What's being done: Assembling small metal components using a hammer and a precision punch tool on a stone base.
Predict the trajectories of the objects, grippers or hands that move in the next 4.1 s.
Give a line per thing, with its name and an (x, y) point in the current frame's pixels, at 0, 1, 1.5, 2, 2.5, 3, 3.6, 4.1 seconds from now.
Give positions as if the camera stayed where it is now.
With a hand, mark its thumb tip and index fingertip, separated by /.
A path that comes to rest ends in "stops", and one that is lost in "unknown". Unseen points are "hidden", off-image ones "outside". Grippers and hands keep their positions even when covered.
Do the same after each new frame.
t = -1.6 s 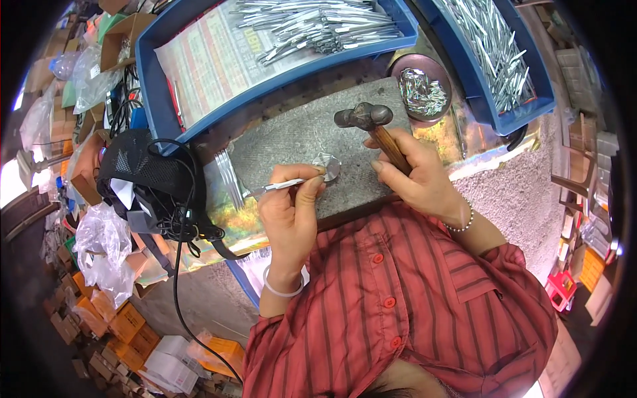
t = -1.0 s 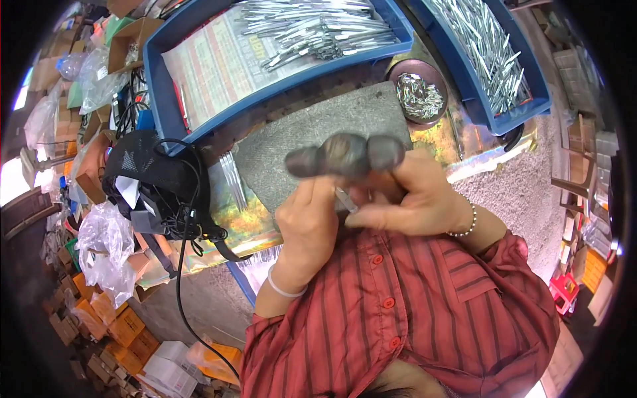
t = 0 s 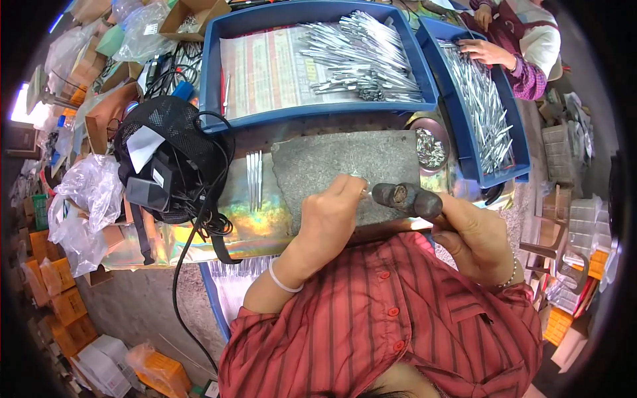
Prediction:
wooden-handled ball-peen hammer: (418, 206) (475, 192) (406, 159) stops
slim silver metal handle: (362, 189) (357, 195) (306, 161) (337, 181) (399, 198) (396, 186) (390, 204) (391, 195)
thin silver metal rod tool: (460, 169) (460, 169) (460, 169) (463, 171) (451, 169) (437, 157) (415, 180) (403, 187)
left hand: (356, 194)/(361, 190) (351, 196)/(357, 189) (325, 167)/(326, 153) (353, 185)/(348, 170) (395, 204)/(398, 183) (386, 208)/(391, 193) (394, 196)/(387, 199) (403, 178)/(391, 182)
right hand: (437, 238)/(432, 193) (455, 227)/(455, 181) (445, 179)/(450, 161) (458, 187)/(461, 170) (417, 201)/(417, 190) (402, 195)/(407, 181) (394, 173)/(401, 176) (397, 155)/(403, 164)

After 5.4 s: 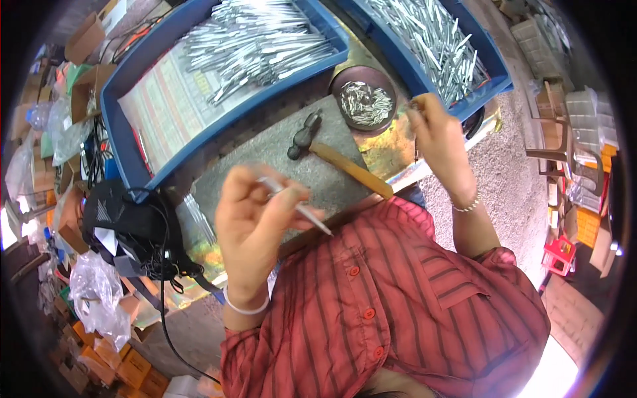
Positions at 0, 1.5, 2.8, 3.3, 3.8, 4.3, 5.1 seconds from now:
slim silver metal handle: (295, 204) (300, 239) (294, 215) (295, 221) (295, 211) (296, 198) (295, 223)
left hand: (285, 190)/(275, 183) (305, 243)/(304, 228) (292, 220)/(302, 206) (299, 222)/(294, 216) (300, 214)/(299, 207) (298, 200)/(300, 193) (297, 221)/(311, 211)
right hand: (412, 113)/(414, 106) (277, 218)/(279, 211) (279, 197)/(276, 191) (280, 192)/(280, 187) (278, 185)/(280, 180) (279, 170)/(278, 169) (277, 194)/(281, 190)

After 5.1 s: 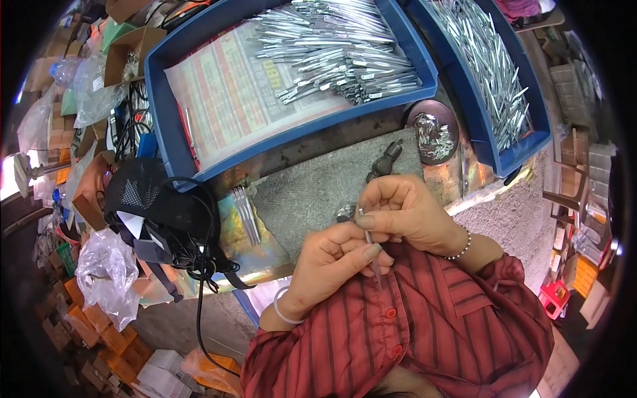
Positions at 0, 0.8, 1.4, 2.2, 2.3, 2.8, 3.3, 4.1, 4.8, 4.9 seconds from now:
wooden-handled ball-peen hammer: (386, 169) (386, 169) (386, 169) (386, 169) (386, 169) (386, 169) (386, 169) (386, 169) (400, 178) (402, 177)
slim silver metal handle: (371, 249) (372, 272) (372, 276) (357, 278) (356, 277) (349, 277) (346, 278) (238, 220) (241, 207) (247, 205)
left hand: (372, 246)/(382, 238) (373, 269)/(386, 259) (371, 272)/(384, 263) (358, 274)/(371, 267) (358, 274)/(370, 266) (350, 275)/(363, 264) (348, 276)/(358, 264) (247, 237)/(244, 226) (248, 216)/(238, 210) (250, 207)/(241, 198)
right hand: (365, 222)/(364, 216) (364, 245)/(366, 239) (361, 250)/(362, 244) (345, 254)/(345, 249) (343, 253)/(344, 247) (336, 252)/(336, 244) (334, 252)/(333, 247) (391, 236)/(382, 217) (421, 205)/(420, 179) (424, 202)/(422, 177)

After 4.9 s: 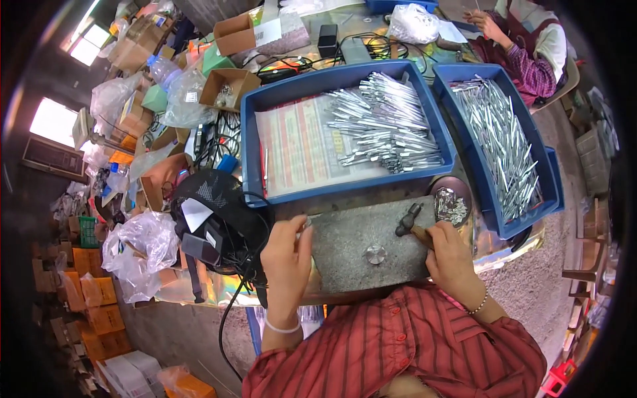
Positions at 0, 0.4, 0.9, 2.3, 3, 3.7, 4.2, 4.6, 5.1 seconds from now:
wooden-handled ball-peen hammer: (420, 233) (419, 241) (421, 237) (438, 221) (467, 208) (454, 195) (473, 192) (481, 195) (432, 231)
slim silver metal handle: (304, 226) (331, 126) hidden hidden hidden hidden hidden hidden hidden
slim silver metal handle: hidden hidden hidden (393, 253) (341, 270) (343, 259) (333, 256) (334, 259) (368, 249)
tiny metal insert: hidden hidden hidden hidden hidden hidden hidden (463, 208) (402, 261)
left hand: (305, 228)/(301, 219) (328, 132)/(325, 126) (323, 112)/(324, 103) (368, 263)/(371, 259) (348, 270)/(350, 263) (353, 256)/(352, 252) (349, 255)/(348, 251) (354, 263)/(354, 255) (373, 255)/(382, 251)
right hand: (435, 252)/(434, 230) (431, 254)/(431, 238) (430, 250)/(431, 236) (421, 244)/(417, 239) (455, 220)/(454, 219) (456, 210)/(463, 206) (461, 205)/(462, 207) (469, 206)/(469, 204) (410, 259)/(411, 253)

